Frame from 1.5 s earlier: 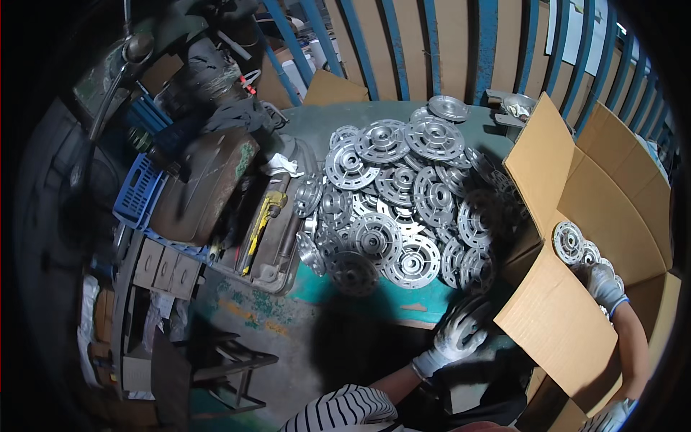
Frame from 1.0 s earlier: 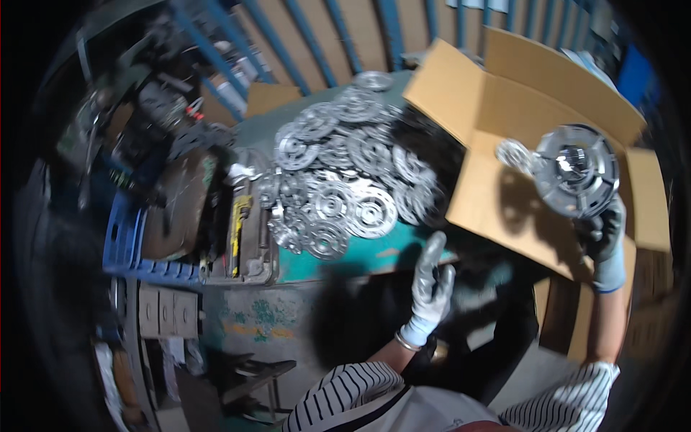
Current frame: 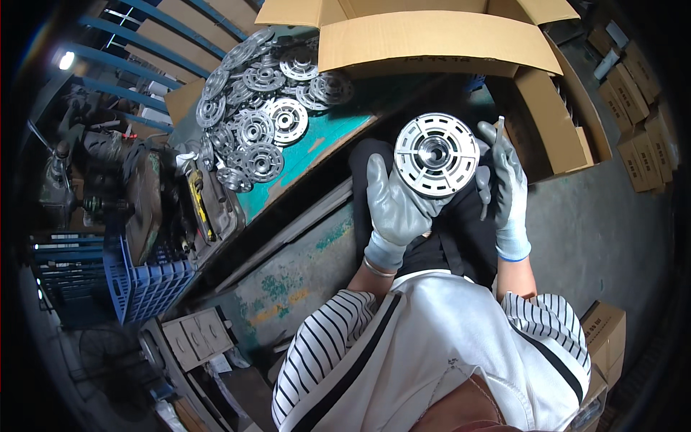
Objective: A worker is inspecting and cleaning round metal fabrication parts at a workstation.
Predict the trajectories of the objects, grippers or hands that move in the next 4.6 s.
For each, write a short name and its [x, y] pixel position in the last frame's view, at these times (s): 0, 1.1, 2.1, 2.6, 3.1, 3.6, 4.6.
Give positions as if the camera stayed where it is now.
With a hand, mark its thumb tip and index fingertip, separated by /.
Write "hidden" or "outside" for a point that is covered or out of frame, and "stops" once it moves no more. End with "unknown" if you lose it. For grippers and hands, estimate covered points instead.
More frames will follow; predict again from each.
round slotted metal disc: [436, 154] hidden [401, 147] [395, 144] [394, 149] [394, 147] [394, 153]
thin metal scraper tool: [499, 140] [464, 131] [441, 136] [423, 181] [422, 185] stops
right hand: [505, 143]/[490, 125] [464, 134]/[450, 133] [444, 145]/[436, 141] [427, 193]/[425, 184] [423, 192]/[430, 197] [424, 192]/[422, 184] [422, 197]/[420, 188]

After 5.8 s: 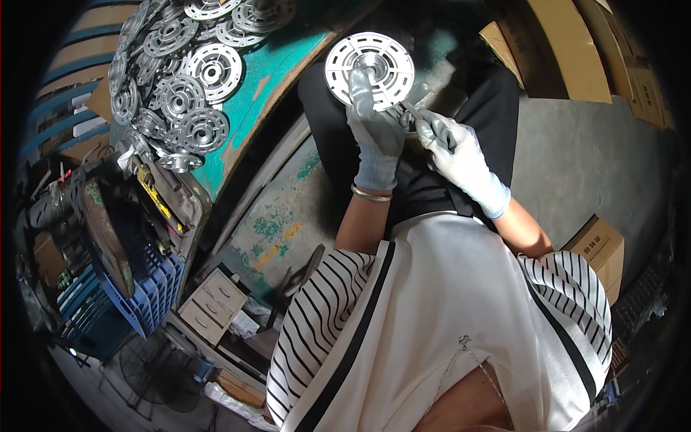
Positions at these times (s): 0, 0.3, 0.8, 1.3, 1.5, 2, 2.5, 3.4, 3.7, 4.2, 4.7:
round slotted metal disc: [369, 71] [370, 70] [371, 69] [373, 74] [377, 72] [374, 71] [390, 34] outside [369, 6] [381, 20] [370, 30]
thin metal scraper tool: [419, 117] [416, 117] [416, 117] [411, 121] [412, 117] [467, 98] [447, 95] [428, 66] [420, 76] [483, 16] [463, 11]
left hand: [398, 95]/[379, 76] [397, 102]/[387, 89] [385, 87]/[381, 72] [366, 77]/[377, 68] [367, 75]/[375, 65] [374, 93]/[361, 69] [375, 34]/[387, 13] [390, 21]/outside [371, 37]/[361, 5] [272, 49]/outside [273, 55]/[339, 4]
right hand: [419, 133]/[413, 116] [419, 135]/[413, 114] [422, 139]/[416, 115] [426, 139]/[413, 114] [425, 137]/[414, 115] [464, 108]/[452, 92] [454, 109]/[445, 80] [428, 94]/[424, 55] [429, 103]/[414, 63] [475, 22]/[458, 5] [446, 25]/[434, 14]

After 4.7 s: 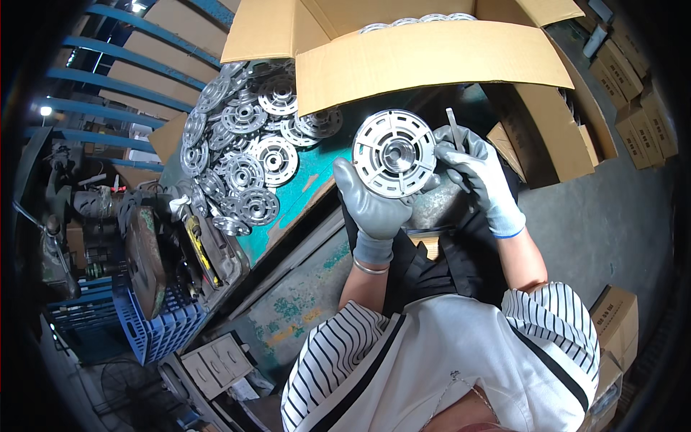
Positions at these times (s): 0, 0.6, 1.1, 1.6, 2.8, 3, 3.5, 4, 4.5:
round slotted metal disc: [395, 153] [397, 158] [395, 164] [218, 129] hidden hidden hidden hidden hidden
round slotted metal disc: hidden [366, 29] [366, 29] [366, 29] [353, 18] outside [442, 159] [419, 177] [410, 175]
thin metal scraper tool: [457, 135] [457, 159] [455, 162] [451, 168] [448, 54] [446, 33] [485, 201] [496, 180] [490, 198]
left hand: [331, 164]/[377, 130] [336, 165]/[385, 136] [350, 176]/[389, 145] [245, 130]/[214, 107] [311, 149]/[269, 133] [374, 176]/[346, 130] [405, 158]/[436, 144] [375, 184]/[415, 162] [361, 182]/[408, 160]
right hand: [445, 149]/[438, 139] [447, 158]/[440, 148] [446, 169]/[438, 154] [449, 182]/[442, 171] [360, 8]/[361, 11] outside [472, 155]/[459, 147] [507, 160]/[483, 156] [498, 178]/[472, 184]

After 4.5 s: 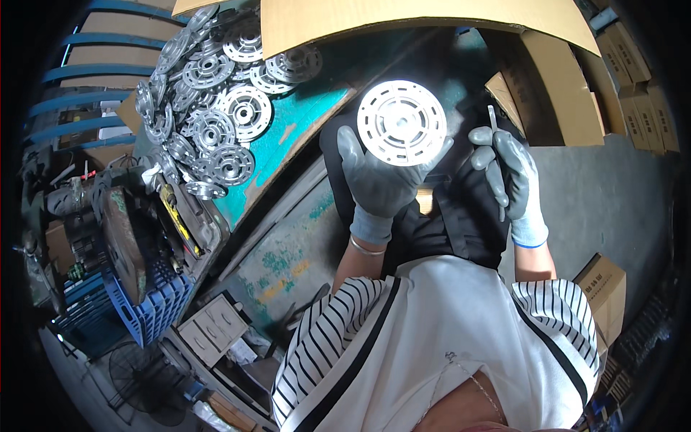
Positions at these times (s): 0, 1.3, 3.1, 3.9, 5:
round slotted metal disc: [402, 123] [389, 128] [408, 142] [390, 119] [389, 116]
thin metal scraper tool: [498, 157] [427, 174] [451, 108] [428, 170] [441, 150]
left hand: [344, 131]/[400, 106] [386, 140]/[396, 120] [385, 157]/[387, 122] [407, 144]/[394, 119] [384, 146]/[382, 125]
right hand: [509, 135]/[477, 139] [429, 187]/[423, 176] [451, 125]/[447, 107] [424, 181]/[423, 168] [429, 161]/[427, 144]

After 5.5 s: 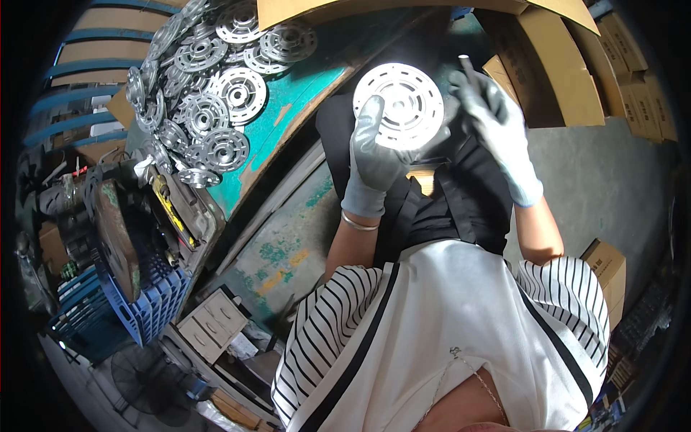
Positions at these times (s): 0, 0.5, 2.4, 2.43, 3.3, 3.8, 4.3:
round slotted metal disc: [398, 106] [384, 95] [382, 101] [373, 101] outside hidden hidden
thin metal scraper tool: [473, 82] [428, 146] [426, 154] [422, 155] outside hidden hidden
left hand: [382, 105]/[407, 94] [408, 119]/[398, 97] [366, 119]/[385, 91] [354, 124]/[372, 91] outside [207, 8]/[198, 5] [238, 73]/[203, 44]
right hand: [463, 93]/[459, 80] [426, 156]/[431, 151] [426, 169]/[423, 147] [425, 170]/[421, 149] outside outside outside

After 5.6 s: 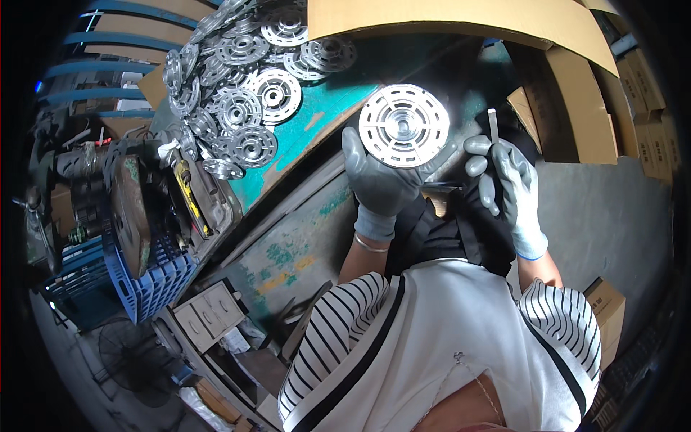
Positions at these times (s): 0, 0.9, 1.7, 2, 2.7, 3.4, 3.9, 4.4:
round slotted metal disc: [404, 125] [406, 126] [420, 139] [422, 144] [409, 115] stops
thin metal scraper tool: [496, 143] [482, 154] [466, 135] [466, 116] [448, 167] [450, 162] [452, 163] [443, 162]
left hand: [344, 138]/[393, 112] [345, 132]/[397, 105] [348, 153]/[397, 127] [341, 143]/[402, 127] [407, 118]/[410, 100] [421, 128]/[407, 104] [407, 139]/[396, 115] [385, 127]/[390, 106]
right hand: [502, 145]/[474, 146] [489, 158]/[467, 152] [450, 154]/[448, 137] [459, 144]/[455, 125] [451, 178]/[445, 167] [449, 178]/[449, 153] [452, 180]/[451, 156] [444, 177]/[442, 155]

